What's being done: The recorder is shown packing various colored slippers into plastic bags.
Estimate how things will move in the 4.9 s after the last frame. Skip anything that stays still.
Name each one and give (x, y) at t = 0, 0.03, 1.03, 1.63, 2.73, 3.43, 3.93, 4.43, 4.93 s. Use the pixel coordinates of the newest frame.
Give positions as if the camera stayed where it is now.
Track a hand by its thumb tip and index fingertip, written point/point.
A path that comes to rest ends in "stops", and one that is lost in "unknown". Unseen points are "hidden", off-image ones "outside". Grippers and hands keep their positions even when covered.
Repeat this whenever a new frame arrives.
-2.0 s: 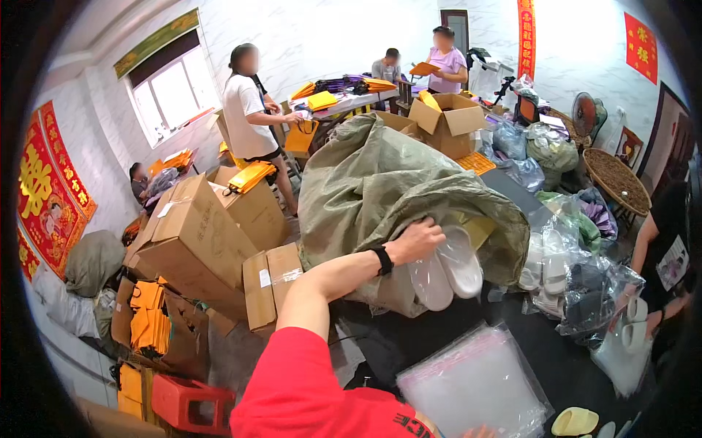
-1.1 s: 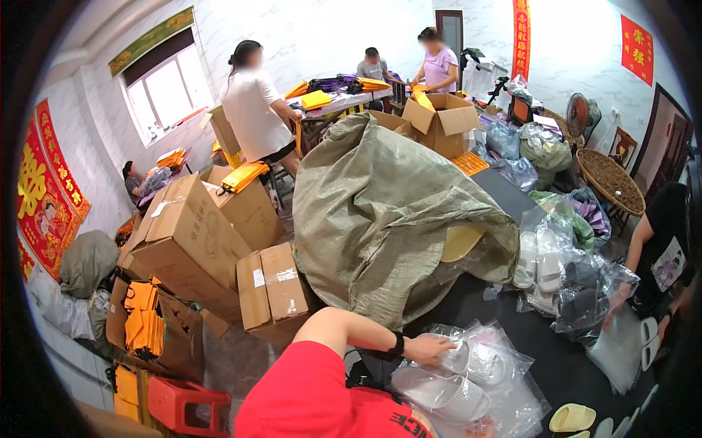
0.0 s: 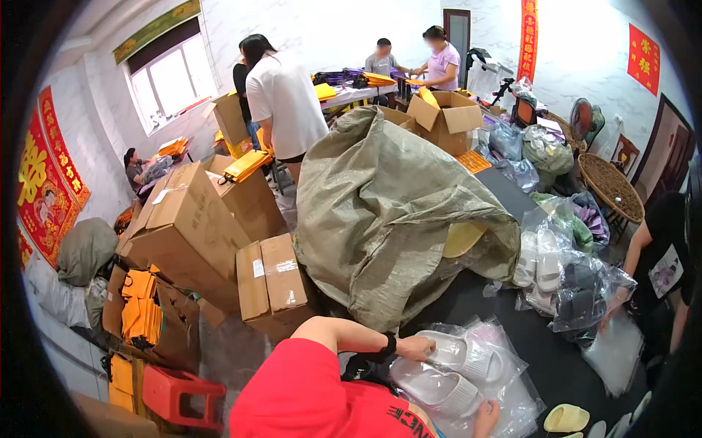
pair of white slippers: (450, 372) (450, 372) (471, 363) (470, 367) (516, 356) (477, 335) (454, 366) (484, 312) (519, 389)
clear plastic slipper bag: (461, 374) (461, 374) (472, 377) (460, 373) (473, 398) (475, 399) (474, 391) (453, 388) (453, 388)
left hand: (423, 359)/(431, 350) (423, 359)/(432, 349) (441, 366)/(456, 361) (460, 372)/(471, 368) (511, 366)/(517, 361) (484, 347)/(485, 344) (454, 372)/(458, 370) (452, 301)/(460, 297) (475, 381)/(485, 383)
right hand: (484, 403)/(489, 400) (484, 402)/(487, 400) (491, 423)/(488, 422) (487, 422)/(481, 422) outside outside/(478, 436) (456, 421)/(479, 413) (465, 419)/(482, 413) (468, 417)/(504, 408)

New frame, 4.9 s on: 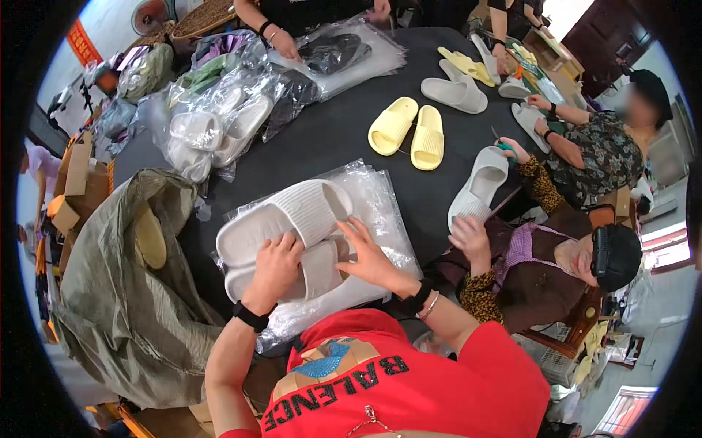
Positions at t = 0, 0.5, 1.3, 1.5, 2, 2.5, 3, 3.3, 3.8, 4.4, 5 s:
pair of white slippers: (291, 241) (330, 241) (467, 115) stops
left hand: (292, 259)/(296, 248) (316, 252)/(325, 244) (258, 283)/(251, 269) (247, 289)/(231, 277) (250, 284)/(232, 266) (252, 263)/(234, 251) (253, 238)/(234, 219) (283, 215)/(268, 190) (224, 230)/(213, 216) (133, 306)/(128, 301) (156, 259)/(153, 252)
right hand: (339, 267)/(338, 224) (368, 262)/(366, 238) (379, 220)/(384, 208) (383, 242)/(388, 229) (384, 242)/(387, 226) (396, 235)/(404, 213) (380, 232)/(397, 212) (380, 231)/(397, 211) (382, 229)/(399, 207) (351, 275)/(353, 247) (348, 280)/(354, 253)

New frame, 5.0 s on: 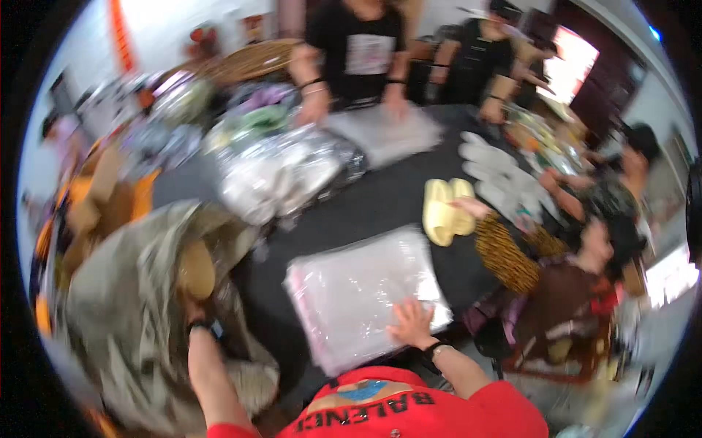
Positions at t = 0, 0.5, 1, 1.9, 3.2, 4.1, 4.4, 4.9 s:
pair of yellow slippers: (195, 272) (196, 264) (198, 271) (258, 288) (375, 286) (373, 286) (372, 286) (371, 291)
clear plastic slipper bag: hidden hidden (203, 271) (256, 283) (372, 279) stops
left hand: (194, 289)/(190, 281) (186, 273)/(180, 268) (187, 302)/(183, 298) (253, 338)/(241, 329) (318, 273)/(296, 254) (313, 268)/(309, 264) (324, 273)/(328, 278) (356, 303)/(366, 288)

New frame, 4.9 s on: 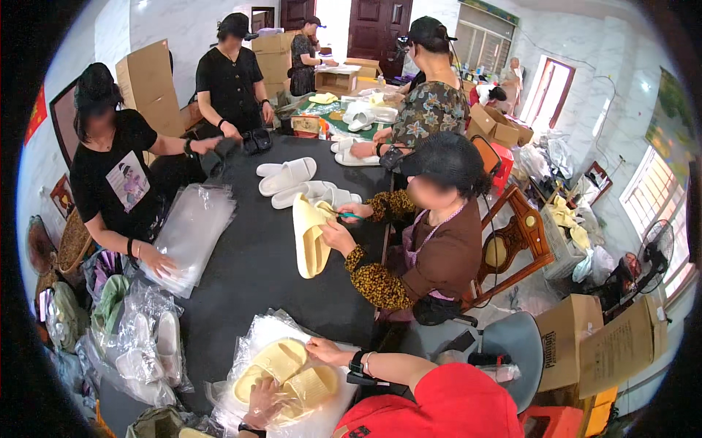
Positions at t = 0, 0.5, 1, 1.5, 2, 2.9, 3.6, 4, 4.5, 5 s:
pair of yellow slippers: (287, 381) (270, 389) outside (285, 378) (238, 415) (233, 379) (232, 255) stops
clear plastic slipper bag: (280, 374) (268, 387) (279, 402) (286, 398) (291, 392) (290, 394) (282, 401) (284, 415) (287, 398) (285, 393)
left hand: (286, 401)/(280, 385) (271, 407)/(265, 405) outside (274, 393)/(265, 390) (240, 421)/(237, 424) (227, 383)/(222, 384) outside outside outside outside
right hand: (306, 345)/(309, 350) (307, 341)/(305, 344) (299, 338)/(305, 343) (336, 370)/(331, 357) (340, 358)/(331, 355) (327, 366)/(323, 361) (321, 361)/(312, 341) (305, 363)/(297, 348) (320, 341)/(317, 335) (323, 349)/(311, 328)

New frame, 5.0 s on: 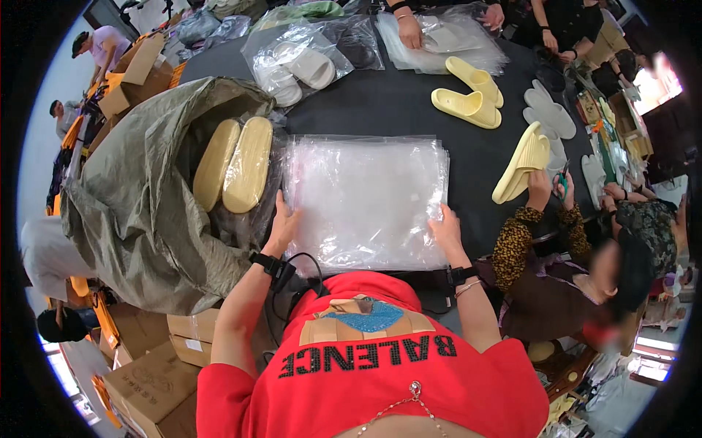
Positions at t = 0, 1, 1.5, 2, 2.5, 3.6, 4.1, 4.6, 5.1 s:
pair of yellow slippers: (234, 164) (236, 164) (232, 128) (354, 184) (354, 183) (353, 200) (341, 201) (237, 163) (392, 192)
clear plastic slipper bag: (241, 173) (247, 166) (238, 136) (341, 187) (347, 181) (355, 202) (353, 206) (367, 202) (371, 205)
left hand: (300, 208)/(279, 192) (260, 210)/(242, 176) (207, 159)/(212, 154) (328, 254)/(337, 252) (296, 160)/(281, 155) (342, 202)/(356, 186) (330, 206)/(337, 197) (223, 170)/(223, 156) (389, 191)/(390, 183)
right hand: (430, 221)/(444, 201) (398, 265)/(402, 235) (401, 256)/(403, 228) (402, 215)/(401, 209) (411, 214)/(413, 206) (412, 197)/(414, 191) (422, 211)/(421, 213) (442, 206)/(446, 198) (436, 240)/(436, 233)

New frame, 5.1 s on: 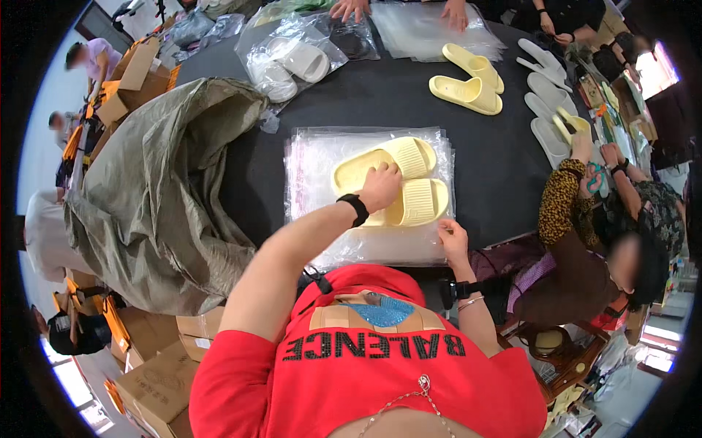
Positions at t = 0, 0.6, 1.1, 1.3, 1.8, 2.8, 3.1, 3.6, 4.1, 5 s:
green woven sack: (159, 197) (159, 197) (159, 197) (159, 197) (159, 197) (154, 197) (150, 208) (132, 217) (126, 236) (83, 248)
pair of yellow slippers: (392, 183) (358, 200) (302, 175) (360, 189) (460, 93) (452, 104) stops
left hand: (388, 183)/(389, 174) (348, 199)/(350, 192) (292, 183)/(289, 178) (352, 195)/(353, 186) (338, 196)/(341, 187) (125, 215)/(120, 208) (156, 236)/(140, 237) (95, 194)/(93, 183) (143, 195)/(137, 177) (103, 248)/(77, 248)
right hand: (440, 231)/(439, 223) (392, 245)/(403, 210) (384, 229)/(396, 193) (396, 212)/(392, 182) (465, 130)/(484, 117) (432, 205)/(432, 190) (422, 205)/(422, 191) (427, 198)/(424, 181) (355, 244)/(344, 222) (168, 240)/(166, 219)

